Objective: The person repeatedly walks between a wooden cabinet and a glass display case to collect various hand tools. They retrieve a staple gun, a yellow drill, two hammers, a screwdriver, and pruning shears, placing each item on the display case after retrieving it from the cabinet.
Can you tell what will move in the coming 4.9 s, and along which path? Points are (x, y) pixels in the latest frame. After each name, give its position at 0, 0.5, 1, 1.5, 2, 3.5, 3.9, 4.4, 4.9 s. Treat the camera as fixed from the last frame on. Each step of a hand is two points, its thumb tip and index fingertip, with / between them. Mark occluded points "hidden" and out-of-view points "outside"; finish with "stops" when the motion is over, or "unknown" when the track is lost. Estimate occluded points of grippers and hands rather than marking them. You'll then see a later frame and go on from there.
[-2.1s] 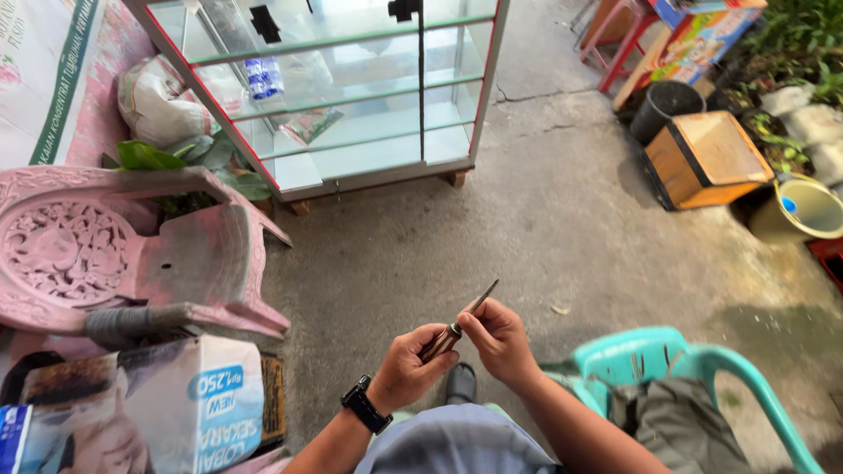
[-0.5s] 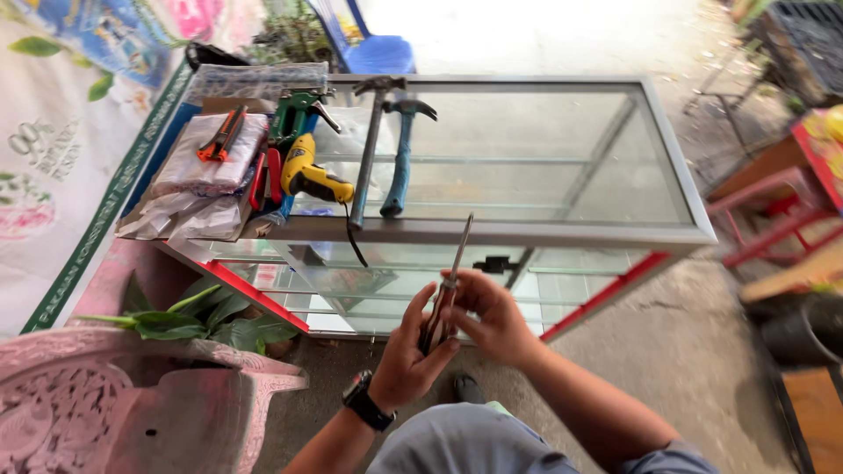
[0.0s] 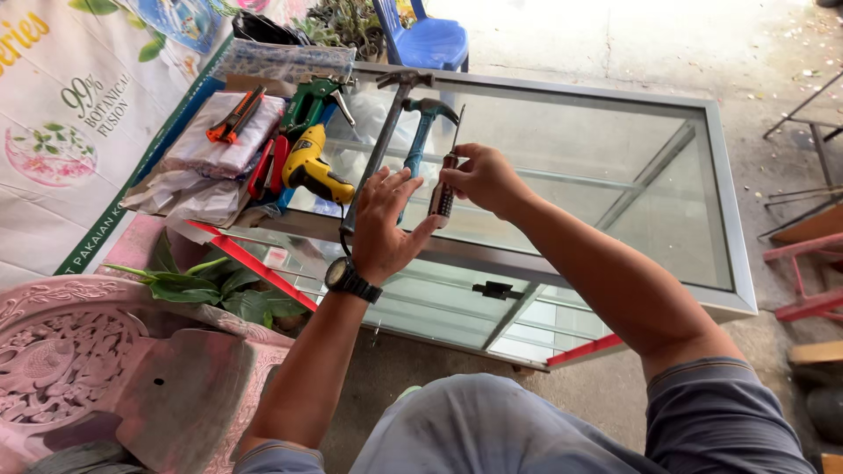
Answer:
left hand: (440, 219)/(418, 181) (444, 204)/(431, 175) (440, 197)/(428, 169) (445, 198)/(426, 170) (444, 197)/(426, 171) outside outside outside unknown
right hand: (443, 175)/(451, 155) (434, 164)/(448, 146) (432, 161)/(447, 141) (431, 154)/(449, 141) (434, 148)/(452, 140) outside outside outside unknown

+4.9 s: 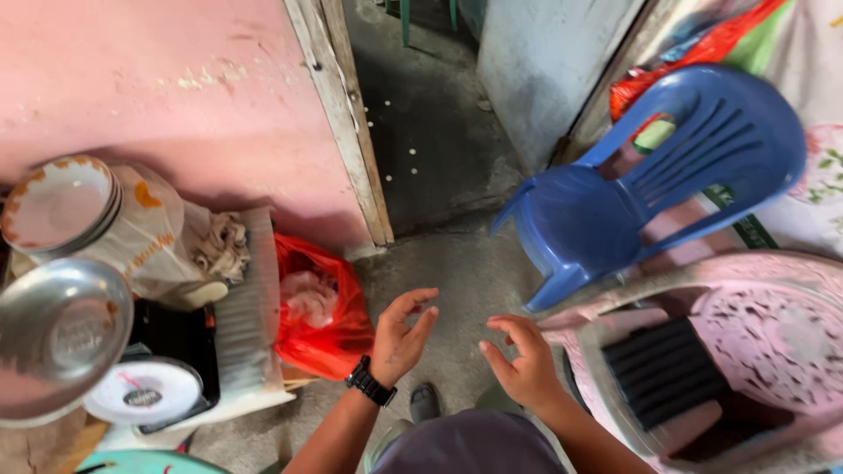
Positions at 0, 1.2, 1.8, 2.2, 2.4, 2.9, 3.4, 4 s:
left hand: (435, 310)/(434, 292) (455, 55)/(452, 49) outside outside outside outside outside outside
right hand: (484, 344)/(491, 324) (491, 69)/(494, 59) outside outside outside outside outside outside

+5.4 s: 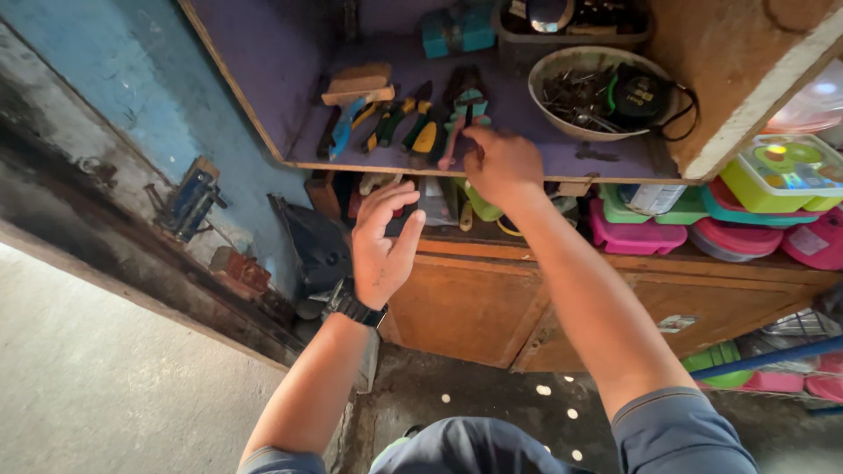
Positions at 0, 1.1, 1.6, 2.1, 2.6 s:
teal and pink pruning shears: (466, 112) (476, 236) (468, 302) (438, 335) (381, 369)
left hand: (420, 214)/(413, 195) (477, 309)/(470, 259) (469, 367)/(475, 325) (459, 410)/(448, 362) (334, 433)/(362, 423)
right hand: (472, 151)/(468, 132) (490, 304)/(489, 304) (467, 372)/(471, 320) (468, 412)/(448, 382) (383, 448)/(363, 418)

